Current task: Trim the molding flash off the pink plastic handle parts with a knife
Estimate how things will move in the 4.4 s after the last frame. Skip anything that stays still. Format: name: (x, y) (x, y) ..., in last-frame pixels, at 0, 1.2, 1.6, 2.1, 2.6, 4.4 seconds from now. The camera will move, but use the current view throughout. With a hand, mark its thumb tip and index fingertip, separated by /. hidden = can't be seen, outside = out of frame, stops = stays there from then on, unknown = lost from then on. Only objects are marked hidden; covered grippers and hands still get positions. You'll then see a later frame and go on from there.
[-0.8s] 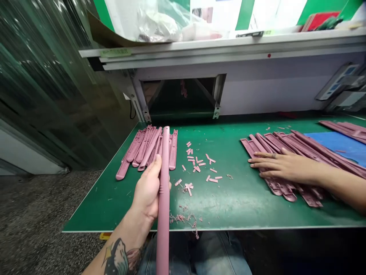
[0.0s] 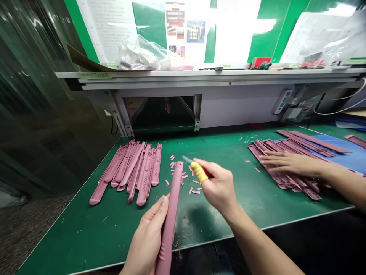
red-handled trimming knife: (192, 163) hidden (182, 183) (176, 186) (179, 188) (185, 210)
pink plastic handle part: (170, 218) (149, 220) (153, 229) (161, 220) (161, 218) hidden
left hand: (170, 199)/(175, 201) (153, 172)/(154, 168) (158, 190)/(161, 190) (162, 211)/(165, 202) (164, 212)/(166, 205) unknown

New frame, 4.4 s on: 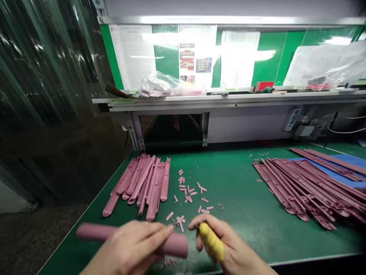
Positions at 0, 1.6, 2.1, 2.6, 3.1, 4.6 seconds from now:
red-handled trimming knife: (197, 228) (214, 208) outside outside hidden (225, 208)
pink plastic handle part: hidden (167, 243) (159, 228) (159, 230) (158, 223) (252, 191)
right hand: (200, 239)/(191, 240) (201, 218)/(199, 228) outside outside unknown

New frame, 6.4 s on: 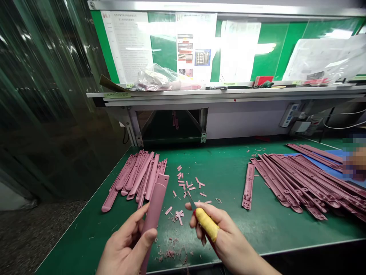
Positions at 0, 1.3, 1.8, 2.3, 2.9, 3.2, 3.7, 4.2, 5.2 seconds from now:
red-handled trimming knife: (194, 206) hidden (183, 224) (206, 183) (184, 217) outside outside outside hidden
pink plastic handle part: (152, 222) (152, 238) (167, 236) (172, 234) (169, 264) (158, 236) (163, 239) (162, 239) (154, 240)
left hand: (157, 226)/(150, 206) (156, 187)/(158, 192) (170, 202)/(172, 200) (179, 217)/(181, 210) (179, 215)/(180, 208) (161, 186)/(162, 186) (160, 185)/(158, 180) (157, 182)/(158, 181) (153, 182)/(156, 177)

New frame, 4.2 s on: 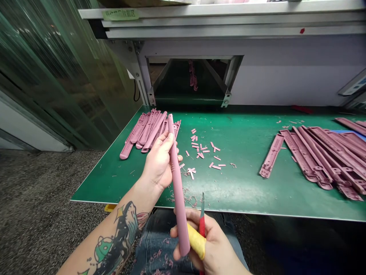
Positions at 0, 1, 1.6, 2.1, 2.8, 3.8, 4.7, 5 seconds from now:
red-handled trimming knife: (202, 222) hidden (200, 206) (215, 171) (204, 164) (211, 173) (191, 207) (190, 205)
pink plastic handle part: (178, 185) (169, 185) (170, 189) (177, 184) (186, 187) (187, 189) hidden hidden
left hand: (174, 134)/(174, 134) (169, 132)/(172, 131) (178, 136)/(171, 129) (182, 158)/(188, 154) (187, 178)/(187, 202) (187, 180)/(200, 167) unknown
right hand: (180, 226)/(173, 217) outside (203, 215)/(189, 207) (209, 175)/(201, 180) (194, 166)/(205, 184) (202, 172)/(216, 188) (191, 210)/(184, 204) (190, 210)/(185, 212)

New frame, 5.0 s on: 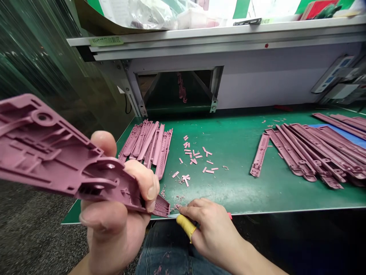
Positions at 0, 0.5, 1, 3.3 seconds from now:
red-handled trimming knife: (184, 213) (185, 199) (220, 199) (242, 158)
pink plastic handle part: hidden (77, 161) (143, 178) (163, 188)
right hand: (184, 218)/(180, 221) (192, 206)/(184, 204) (191, 206)/(196, 207) (223, 164)/(215, 168)

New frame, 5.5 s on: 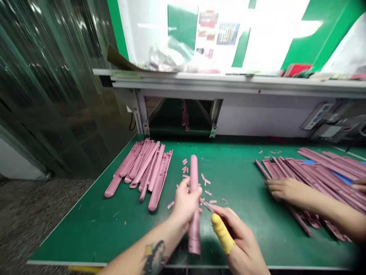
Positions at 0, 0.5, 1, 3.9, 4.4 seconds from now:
red-handled trimming knife: (216, 213) (210, 135) (194, 116) (200, 255) (193, 250)
pink plastic handle part: (194, 204) hidden hidden (272, 198) (272, 198)
pink plastic handle part: hidden hidden (188, 121) hidden (103, 243)
left hand: (204, 184)/(199, 177) (202, 197)/(208, 186) unknown
right hand: (216, 223)/(209, 208) (204, 139)/(205, 140) (186, 120)/(187, 122) (203, 266)/(186, 244) (197, 257)/(179, 223)

